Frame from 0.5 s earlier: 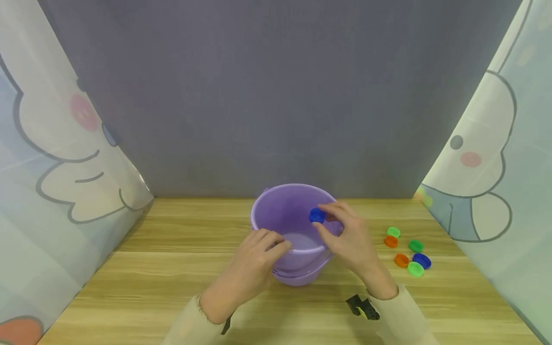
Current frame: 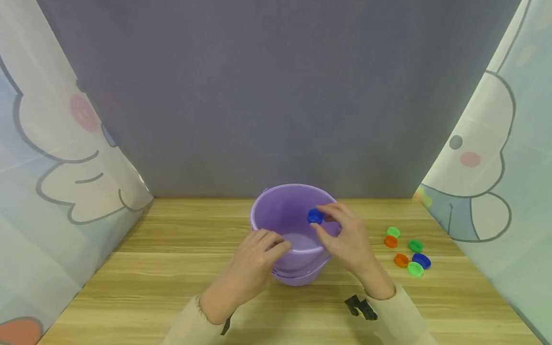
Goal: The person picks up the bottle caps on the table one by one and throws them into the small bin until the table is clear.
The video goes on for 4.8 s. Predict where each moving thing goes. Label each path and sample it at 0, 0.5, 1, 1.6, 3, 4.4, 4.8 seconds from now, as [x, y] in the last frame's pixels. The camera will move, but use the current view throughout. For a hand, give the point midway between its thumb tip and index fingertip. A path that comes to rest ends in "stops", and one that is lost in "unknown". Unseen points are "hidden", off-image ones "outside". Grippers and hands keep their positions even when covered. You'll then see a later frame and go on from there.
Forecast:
blue bottle cap: [315, 217] [314, 216] [309, 230] hidden hidden hidden hidden
right hand: [315, 221] [315, 221] [315, 220] [316, 221] [336, 212] [363, 210] [372, 212]

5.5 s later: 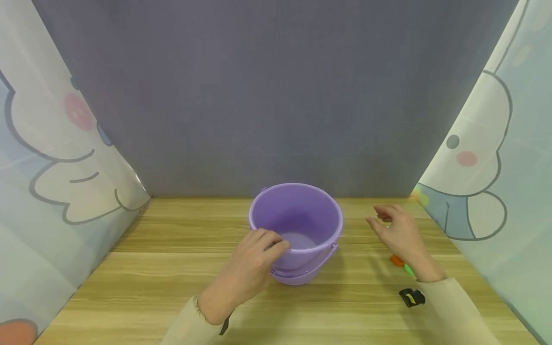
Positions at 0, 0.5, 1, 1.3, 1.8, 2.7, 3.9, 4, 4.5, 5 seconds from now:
right hand: [376, 216] [386, 218] [389, 224] [391, 228] [392, 233] [393, 243] stops

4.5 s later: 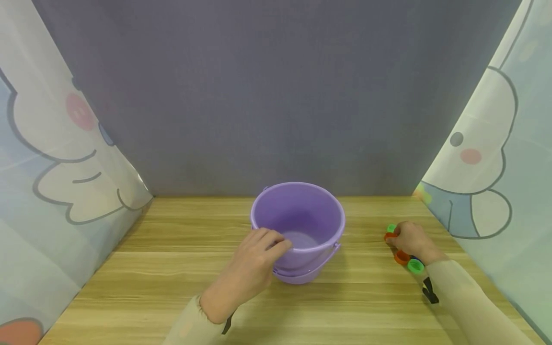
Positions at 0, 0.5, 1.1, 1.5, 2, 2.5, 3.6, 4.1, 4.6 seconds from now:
orange bottle cap: [390, 237] [390, 237] [388, 234] [385, 230] [381, 228] [378, 228] [367, 224] [360, 220] [352, 218]
right hand: [398, 244] [399, 245] [396, 244] [391, 236] [386, 233] [383, 233] [371, 226] [364, 222] [356, 221]

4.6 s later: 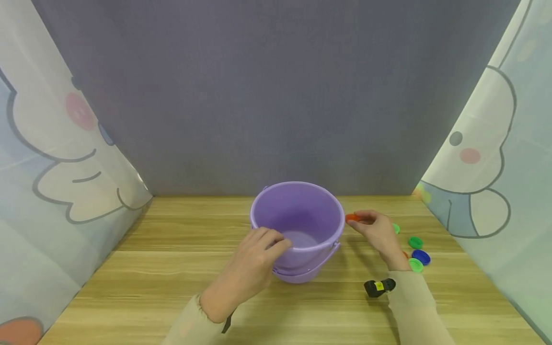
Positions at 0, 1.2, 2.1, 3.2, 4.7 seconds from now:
orange bottle cap: [351, 218] [354, 202] [357, 197] [351, 197] [331, 203]
right hand: [355, 220] [358, 204] [361, 199] [355, 200] [333, 207]

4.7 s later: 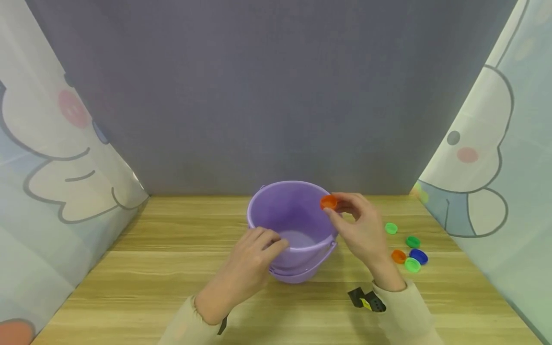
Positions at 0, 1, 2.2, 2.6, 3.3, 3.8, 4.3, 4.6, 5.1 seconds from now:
orange bottle cap: [329, 202] [314, 209] hidden hidden hidden hidden hidden hidden hidden
right hand: [330, 207] [314, 215] [315, 213] [318, 211] [333, 206] [345, 205] [353, 205] [357, 206] [362, 209]

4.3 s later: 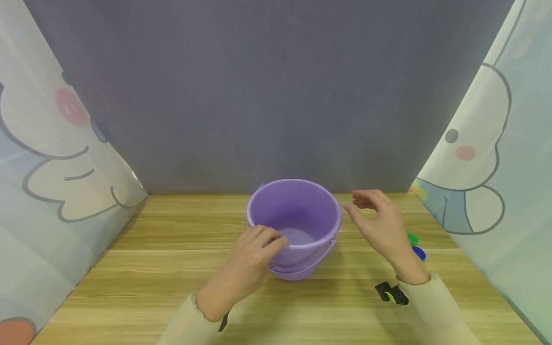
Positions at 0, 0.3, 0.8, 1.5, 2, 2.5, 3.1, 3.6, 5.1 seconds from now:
right hand: [353, 203] [356, 204] [361, 207] [376, 214] [386, 221] [394, 232] [399, 246] [405, 259] [399, 255]

